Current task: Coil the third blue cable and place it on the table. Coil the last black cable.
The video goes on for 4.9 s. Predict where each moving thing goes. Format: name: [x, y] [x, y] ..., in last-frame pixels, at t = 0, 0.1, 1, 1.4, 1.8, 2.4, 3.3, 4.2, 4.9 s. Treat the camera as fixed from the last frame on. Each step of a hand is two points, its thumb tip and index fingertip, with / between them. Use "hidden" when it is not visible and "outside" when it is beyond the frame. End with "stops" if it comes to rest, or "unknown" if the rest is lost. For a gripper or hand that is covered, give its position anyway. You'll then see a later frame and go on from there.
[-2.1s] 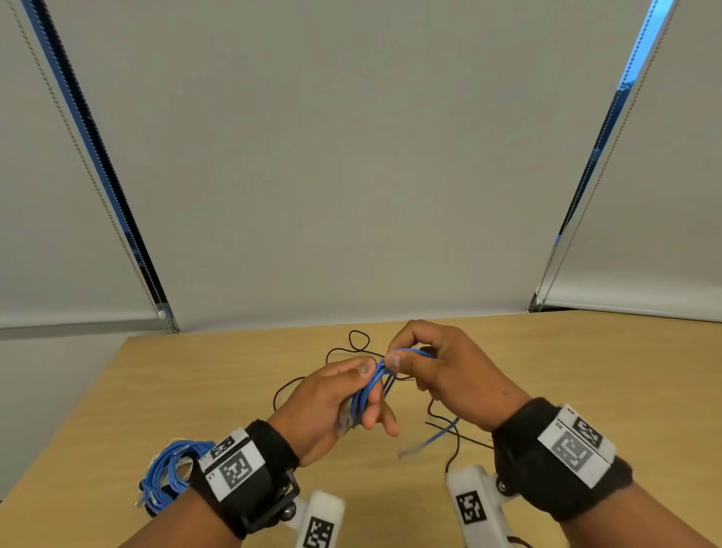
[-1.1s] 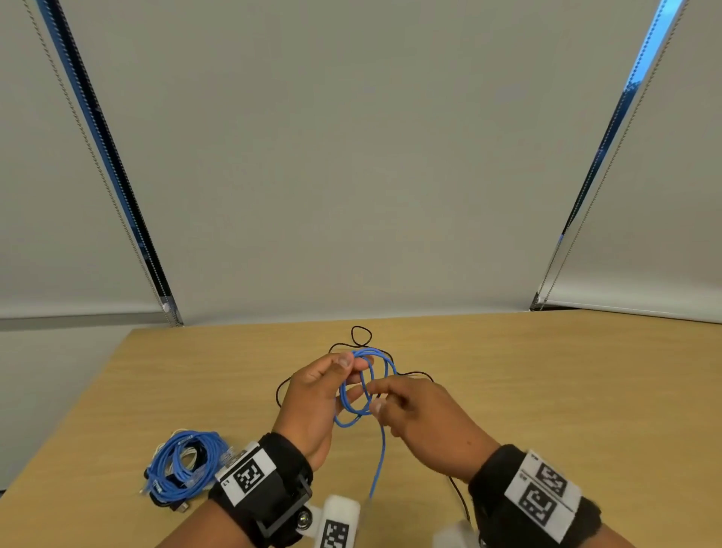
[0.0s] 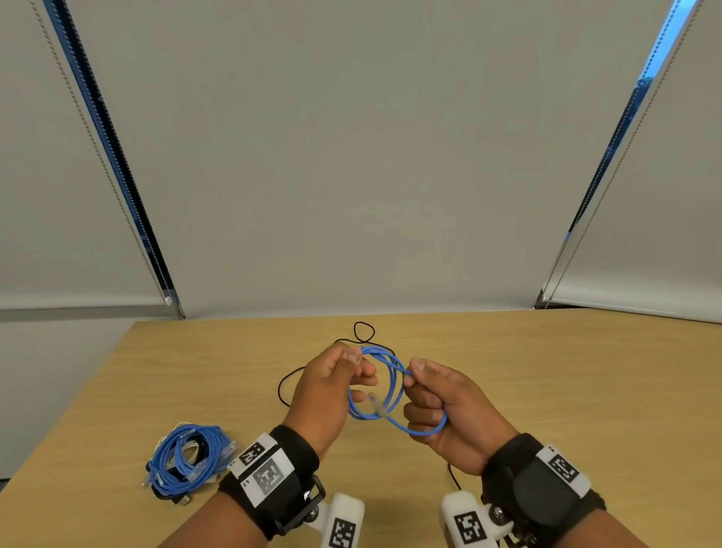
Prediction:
blue network cable: [377, 385] [371, 379] [369, 398] [351, 374] [372, 397] [367, 416] [365, 427] [201, 444] [196, 466]
long black USB cable: [363, 340] [363, 340] [363, 340] [363, 340] [363, 340] [363, 340] [363, 340] [358, 345] [335, 362]
left hand: [351, 351]/[363, 374] [347, 349]/[361, 367] [346, 362]/[357, 388] [319, 348]/[331, 371] [362, 405]/[357, 349] [368, 380]/[373, 392] [354, 384]/[364, 390] [182, 422]/[189, 424] [284, 384]/[285, 405]
right hand: [408, 364]/[406, 383] [405, 373]/[397, 385] [379, 394]/[366, 386] [393, 386]/[382, 405] [408, 378]/[390, 383] [410, 377]/[401, 383] [384, 406]/[381, 409] [304, 438]/[295, 428] [310, 384]/[312, 393]

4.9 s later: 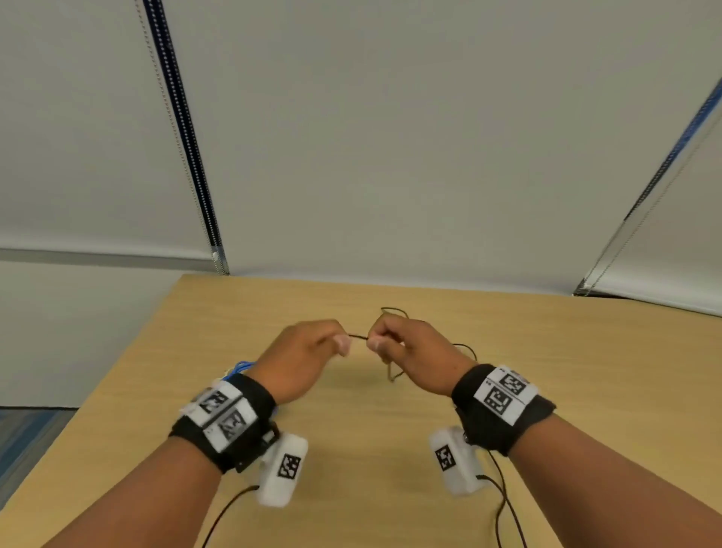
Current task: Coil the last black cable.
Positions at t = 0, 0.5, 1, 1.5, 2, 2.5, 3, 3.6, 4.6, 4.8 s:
long black USB cable: [393, 322] [452, 331] [452, 299] [418, 320] [457, 294] [480, 307] [453, 331] [583, 382] [591, 386] [470, 369]
left hand: [344, 337]/[345, 357] [333, 260]/[328, 236] [425, 323]/[432, 342] [391, 295]/[404, 310] [400, 326]/[410, 347] [384, 345]/[398, 366] [407, 357]/[419, 371] [477, 367]/[485, 388] [466, 395]/[469, 410] [427, 404]/[425, 417]
right hand: [369, 340]/[371, 349] [476, 307]/[465, 316] [527, 234]/[523, 236] [517, 317]/[517, 341] [533, 257]/[525, 274] [555, 277]/[553, 258] [503, 294]/[492, 303] [486, 368]/[467, 366] [470, 398]/[459, 396] [500, 352]/[500, 363]

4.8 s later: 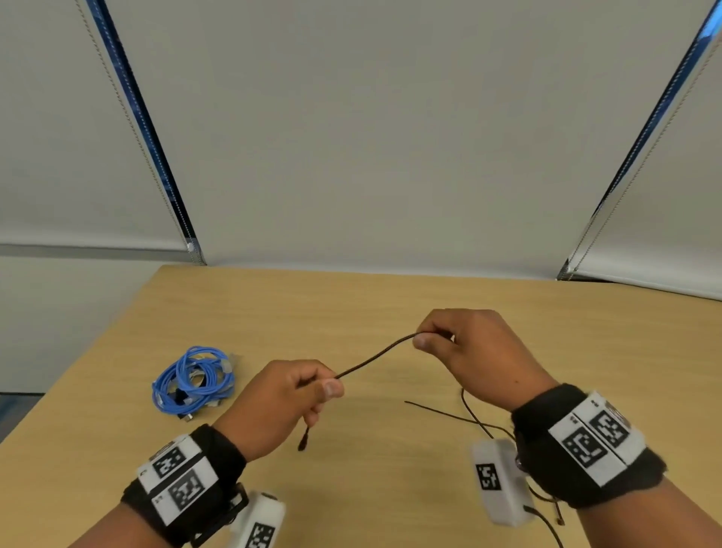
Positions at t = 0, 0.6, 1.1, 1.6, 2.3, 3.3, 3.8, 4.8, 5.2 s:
long black USB cable: [389, 348] [340, 326] [373, 333] [338, 282] [383, 330] [365, 330] [332, 297] [369, 311] [309, 245]
left hand: [340, 382]/[338, 395] [242, 271]/[253, 282] [363, 327]/[377, 351] [312, 248]/[325, 263] [372, 319]/[371, 350] [360, 303]/[356, 334] [307, 257]/[316, 287] [353, 279]/[359, 310] [273, 209]/[296, 235]
right hand: [418, 330]/[419, 341] [384, 354]/[384, 367] [385, 306]/[382, 317] [376, 335]/[361, 336] [407, 280]/[401, 302] [371, 307]/[379, 310] [383, 325]/[378, 337] [373, 276]/[371, 285] [361, 308]/[356, 323]

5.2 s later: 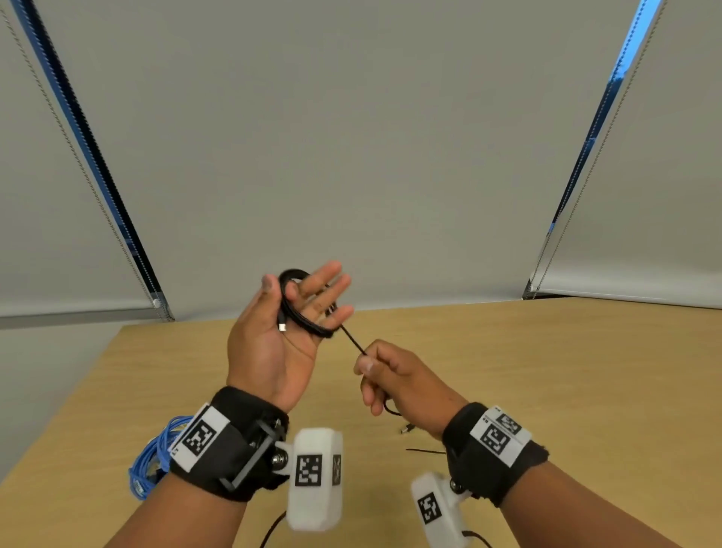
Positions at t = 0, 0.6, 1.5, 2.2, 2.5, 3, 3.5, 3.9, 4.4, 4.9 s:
long black USB cable: [308, 303] [351, 355] [321, 346] [361, 409] [367, 425] [365, 403] [350, 395] [333, 401] [361, 411] [351, 392]
left hand: [272, 272]/[299, 297] [345, 332]/[355, 365] [288, 310]/[307, 338] [356, 374]/[359, 410] [354, 390]/[356, 409] [343, 380]/[360, 392] [339, 373]/[351, 386] [312, 379]/[327, 393] [339, 388]/[354, 400] [323, 376]/[340, 384]
right hand: [362, 359]/[359, 375] [369, 331]/[360, 338] [366, 366]/[344, 366] [357, 386]/[364, 387] [354, 372]/[354, 386] [376, 383]/[376, 385] [345, 413]/[345, 433] [367, 384]/[369, 405] [382, 376]/[376, 371] [361, 403]/[354, 390]

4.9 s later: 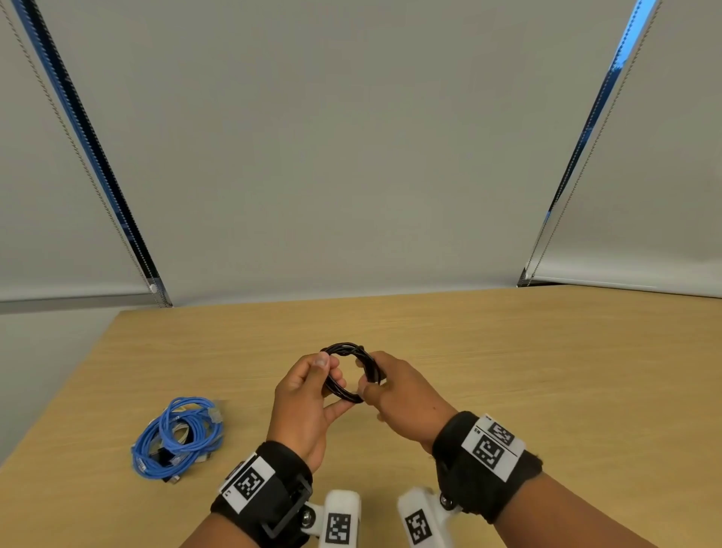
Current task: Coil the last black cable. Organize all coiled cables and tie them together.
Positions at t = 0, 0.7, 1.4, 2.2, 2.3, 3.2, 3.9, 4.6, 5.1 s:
blue network cable: [190, 425] [190, 425] [190, 425] [190, 425] [190, 425] [190, 425] [176, 426] [134, 456] [67, 484]
long black USB cable: [351, 372] [353, 413] [349, 418] [350, 409] [357, 381] [315, 400] [108, 513] [129, 513] [64, 515]
coiled blue cable: [165, 450] [165, 450] [165, 450] [165, 450] [165, 450] [165, 450] [165, 450] [165, 450] [181, 458]
left hand: [324, 356]/[341, 364] [358, 375]/[369, 370] [365, 392]/[368, 397] [346, 369]/[349, 373] [345, 376]/[346, 384] [301, 384]/[305, 394] [112, 470]/[120, 498] [137, 462]/[170, 454] [92, 472]/[97, 482]
right hand: [361, 382]/[354, 370] [362, 385]/[371, 400] [367, 381]/[378, 387] [358, 379]/[365, 397] [369, 364]/[382, 387] [330, 392]/[334, 407] [188, 448]/[189, 433] [145, 496]/[146, 490] [186, 489]/[176, 475]

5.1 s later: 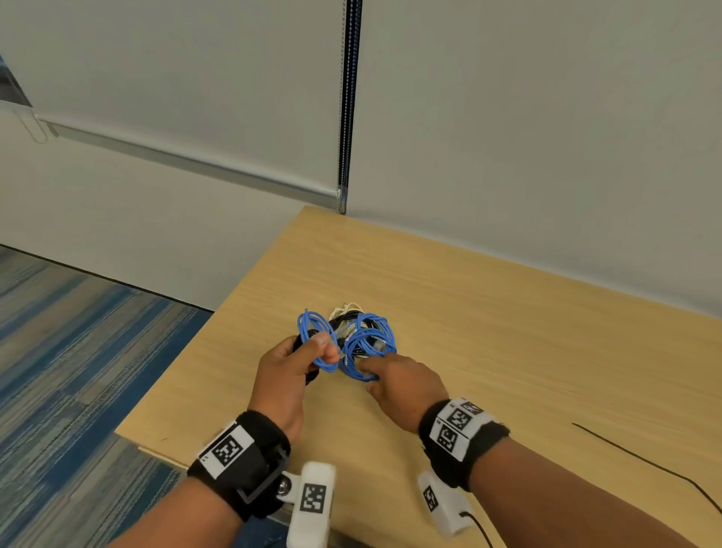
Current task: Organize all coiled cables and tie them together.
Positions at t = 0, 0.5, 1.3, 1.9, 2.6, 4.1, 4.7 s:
blue network cable: [319, 339] [356, 349] [344, 384] [314, 361] [326, 378] [362, 375] [307, 384]
long black USB cable: [306, 362] [343, 376] [318, 397] [292, 379] [298, 379] [348, 378] [293, 383]
coiled blue cable: [364, 354] [369, 349] [345, 385] [321, 365] [330, 381] [364, 376] [311, 386]
coiled blue cable: [377, 329] [377, 329] [380, 329] [385, 319] [337, 380] [373, 380] [320, 391]
coiled black cable bundle: [346, 325] [346, 325] [346, 325] [346, 325] [353, 330] [383, 359] [336, 376]
left hand: [325, 336]/[331, 347] [360, 351]/[369, 355] [349, 379]/[346, 392] [311, 350]/[319, 356] [332, 375]/[331, 383] [379, 368]/[384, 357] [326, 378]/[334, 370]
right hand: [368, 381]/[357, 366] [371, 382]/[370, 381] [372, 364]/[376, 340] [400, 346]/[394, 337] [383, 339]/[371, 336] [390, 388]/[378, 365] [362, 348]/[355, 358]

